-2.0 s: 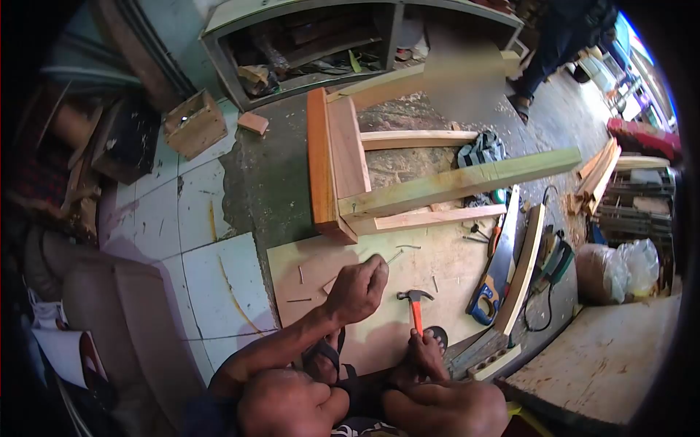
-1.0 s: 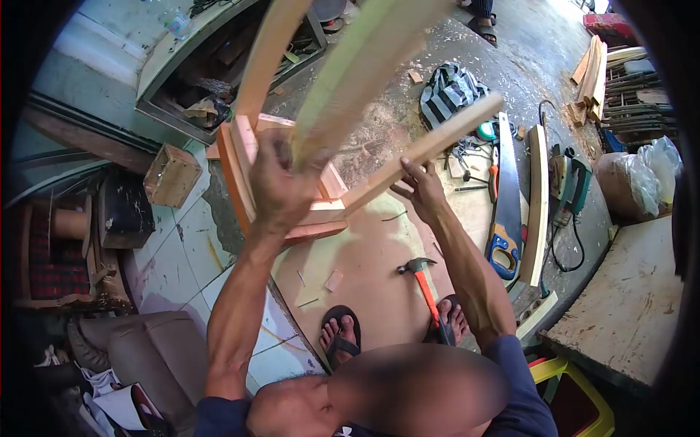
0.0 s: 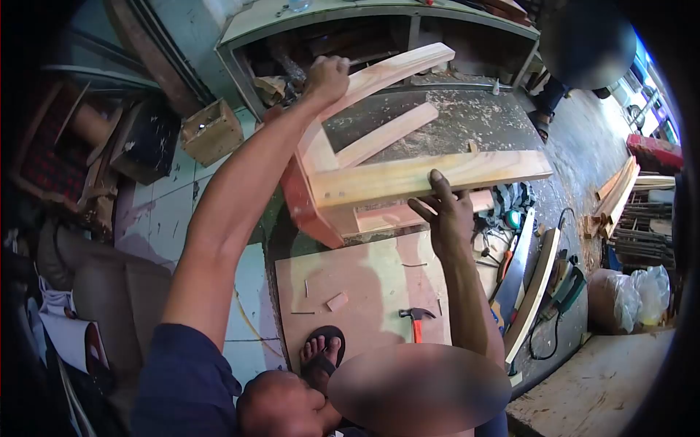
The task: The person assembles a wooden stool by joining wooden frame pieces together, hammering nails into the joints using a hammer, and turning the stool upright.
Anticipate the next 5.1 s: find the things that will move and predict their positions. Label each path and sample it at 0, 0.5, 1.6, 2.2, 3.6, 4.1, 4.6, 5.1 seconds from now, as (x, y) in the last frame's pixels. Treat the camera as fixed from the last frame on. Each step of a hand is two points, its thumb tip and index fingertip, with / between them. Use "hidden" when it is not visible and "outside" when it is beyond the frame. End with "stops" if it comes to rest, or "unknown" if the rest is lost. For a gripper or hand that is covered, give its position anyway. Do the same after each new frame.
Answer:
wooden stool: (366, 158) (347, 153) (321, 154) (306, 156) stops
orange-handled claw hammer: (417, 330) (413, 334) (419, 331) (374, 226) (575, 155) (339, 206) (292, 188) (294, 189)
long steel nail: (320, 109) (350, 175) hidden (272, 179) (274, 181) (258, 184) stops
left hand: (349, 60)/(340, 66) (332, 175)/(324, 179) (261, 203)/(267, 201) (272, 189)/(275, 194) (278, 195)/(280, 199) (259, 195)/(267, 196) (262, 190)/(265, 196) (258, 191)/(262, 190)
right hand: (438, 174)/(440, 178) (405, 349)/(416, 336) (412, 356)/(424, 345) (367, 267)/(376, 242) (355, 180)/(369, 175) (338, 239)/(350, 254) (297, 215)/(315, 221) (316, 203)/(326, 207)

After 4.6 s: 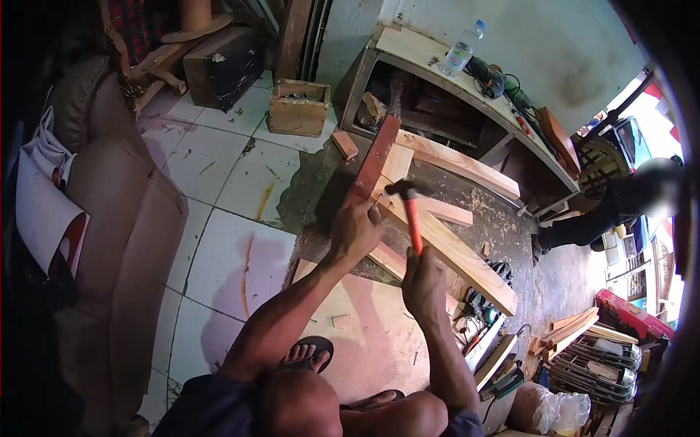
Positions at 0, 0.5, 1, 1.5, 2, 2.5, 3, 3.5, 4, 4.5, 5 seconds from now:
wooden stool: (421, 202) (421, 202) (421, 202) (421, 202) (421, 202) (421, 202) (421, 202) (421, 202) (417, 203) (416, 204) (385, 182)
orange-handled claw hammer: (413, 226) (415, 228) (475, 203) (442, 214) (414, 223) (510, 194) (422, 238) (525, 303) (529, 287) (534, 290) (506, 323)
long steel nail: (378, 199) (379, 200) (380, 203) (381, 204) (380, 204) (381, 210) (381, 210) (338, 218) (360, 194) (387, 164) hidden
left hand: (378, 208)/(373, 213) (377, 208)/(377, 208) (378, 212)/(375, 213) (379, 211)/(377, 211) (378, 217)/(374, 216) (382, 219)/(377, 222) (379, 229)/(377, 224) (338, 234)/(337, 241) (362, 225)/(336, 210) (426, 165)/(398, 171) (434, 120)/(430, 128)
right hand: (415, 250)/(420, 259) (438, 251)/(440, 256) (458, 238)/(446, 250) (445, 271)/(442, 277) (430, 251)/(431, 258) (470, 237)/(459, 256) (426, 269)/(432, 277) (508, 316)/(516, 310) (519, 296)/(513, 300) (521, 307)/(495, 314) (488, 343)/(480, 334)

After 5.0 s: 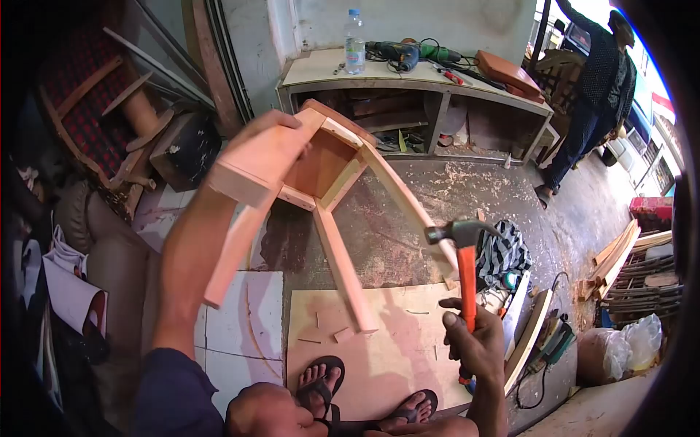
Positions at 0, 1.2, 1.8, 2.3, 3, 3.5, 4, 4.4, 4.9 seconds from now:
wooden stool: (312, 197) (308, 206) (305, 206) (305, 206) (305, 206) (302, 207) (299, 207) (293, 204) (296, 202)
orange-handled claw hammer: (468, 286) (441, 305) (437, 313) (422, 264) (396, 229) (464, 196) (399, 225) (386, 239) (390, 237)
left hand: (292, 130)/(303, 135) (291, 206)/(291, 197) (363, 218)/(360, 215) (363, 218)/(362, 212) (363, 218)/(363, 213) (323, 246)/(313, 225) (315, 242)/(311, 233) (312, 237)/(310, 236) (313, 248)/(309, 237)
right hand: (446, 316)/(444, 308) (424, 323)/(422, 327) (422, 329)/(418, 337) (418, 290)/(422, 275) (402, 257)/(410, 252) (444, 228)/(437, 233) (420, 246)/(424, 244) (406, 263)/(413, 264) (392, 266)/(399, 270)

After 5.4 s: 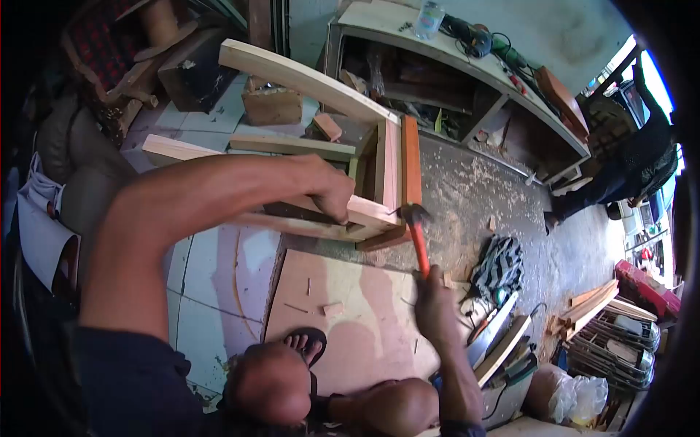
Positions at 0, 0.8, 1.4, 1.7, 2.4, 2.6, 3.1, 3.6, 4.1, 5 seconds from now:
wooden stool: (323, 153) (321, 151) (323, 153) (323, 155) (320, 152) (321, 156) (322, 167) (314, 164) stops
orange-handled claw hammer: (421, 249) (412, 263) (592, 368) (580, 321) (531, 292) (369, 314) (355, 363) stops
left hand: (342, 233)/(327, 210) (341, 229)/(334, 205) (339, 227)/(333, 205) (339, 230)/(332, 205) (339, 228)/(325, 207) (341, 229)/(324, 205) (379, 230)/(369, 202) (375, 227)/(370, 202) (378, 228)/(370, 201) (370, 334)/(368, 323)
right hand: (446, 287)/(451, 284) (440, 300)/(441, 297) (463, 293)/(457, 287) (471, 297)/(477, 287) (449, 275)/(439, 279) (373, 332)/(374, 335) (449, 327)/(448, 327) (483, 267)/(481, 265) (497, 278)/(499, 276) (422, 320)/(423, 316)

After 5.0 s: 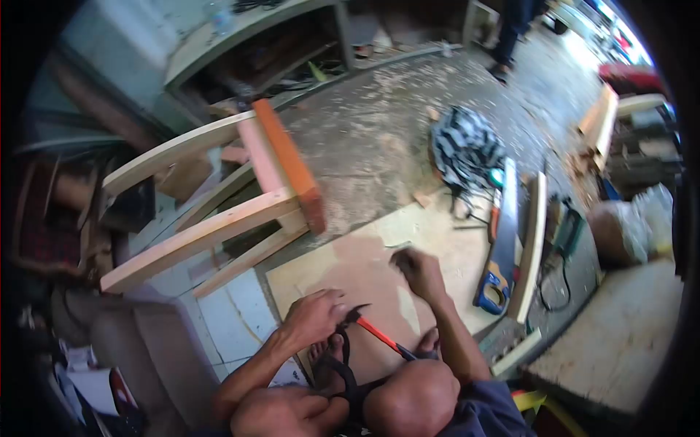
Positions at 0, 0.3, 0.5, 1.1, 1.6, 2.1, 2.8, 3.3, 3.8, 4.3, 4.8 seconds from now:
wooden stool: (230, 191) (230, 191) (230, 191) (230, 191) (230, 191) (230, 191) (230, 191) (230, 191) (230, 191) (230, 196) (254, 200)
orange-handled claw hammer: (377, 334) (377, 334) (377, 334) (369, 307) (310, 200) (322, 178) (312, 183) (318, 213) (411, 230) (465, 246) (471, 253)
steel nail: hidden (367, 293) (351, 281) (276, 206) (283, 205) (280, 206) (284, 207) (287, 208) hidden hidden hidden
left hand: (344, 308)/(342, 298) (360, 302)/(358, 295) (349, 293)/(349, 300) (281, 214)/(293, 226) (282, 214)/(293, 225) (280, 212)/(293, 220) (286, 212)/(297, 220) (295, 217)/(306, 224) (370, 273)/(365, 273) (263, 229)/(242, 210) (270, 217)/(237, 202)
right hand: (399, 260)/(399, 256) (381, 281)/(381, 272) (374, 282)/(375, 272) (378, 326)/(382, 320) (328, 225)/(335, 219) (316, 228)/(330, 231) (316, 234)/(330, 239) (337, 243)/(347, 248) (380, 255)/(383, 261) (468, 268)/(477, 259) (362, 251)/(348, 244)

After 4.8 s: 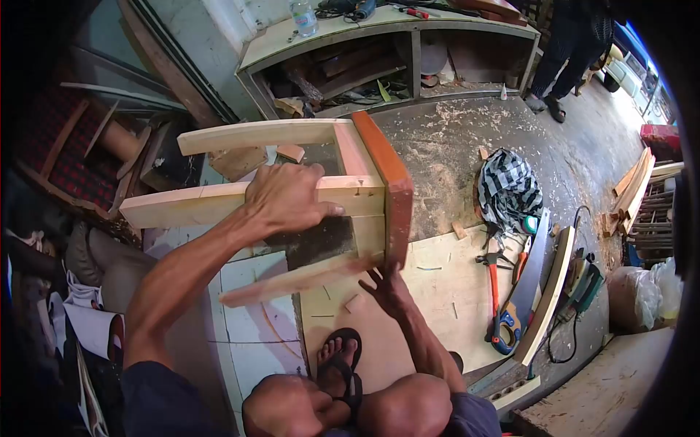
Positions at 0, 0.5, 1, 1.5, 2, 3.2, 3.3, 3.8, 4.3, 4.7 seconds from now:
wooden stool: (306, 197) (356, 124) (357, 119) (354, 125) (354, 125) (354, 125) (354, 125) (363, 126) (347, 122) (342, 121)
left hand: (334, 212)/(305, 191) (260, 144)/(261, 147) (284, 163)/(294, 156) (271, 175)/(273, 157) (374, 49)/(366, 37) (362, 53)/(369, 50) (362, 53)/(369, 50) outside (384, 26)/(374, 25) (275, 60)/(292, 75)
right hand: (399, 265)/(385, 257) (493, 176)/(458, 140) (428, 136)/(431, 122) (416, 353)/(414, 353) (411, 393)/(417, 396) (412, 342)/(416, 348) (411, 342)/(416, 348) (414, 343)/(416, 349) (415, 341)/(418, 347) (476, 154)/(464, 138)

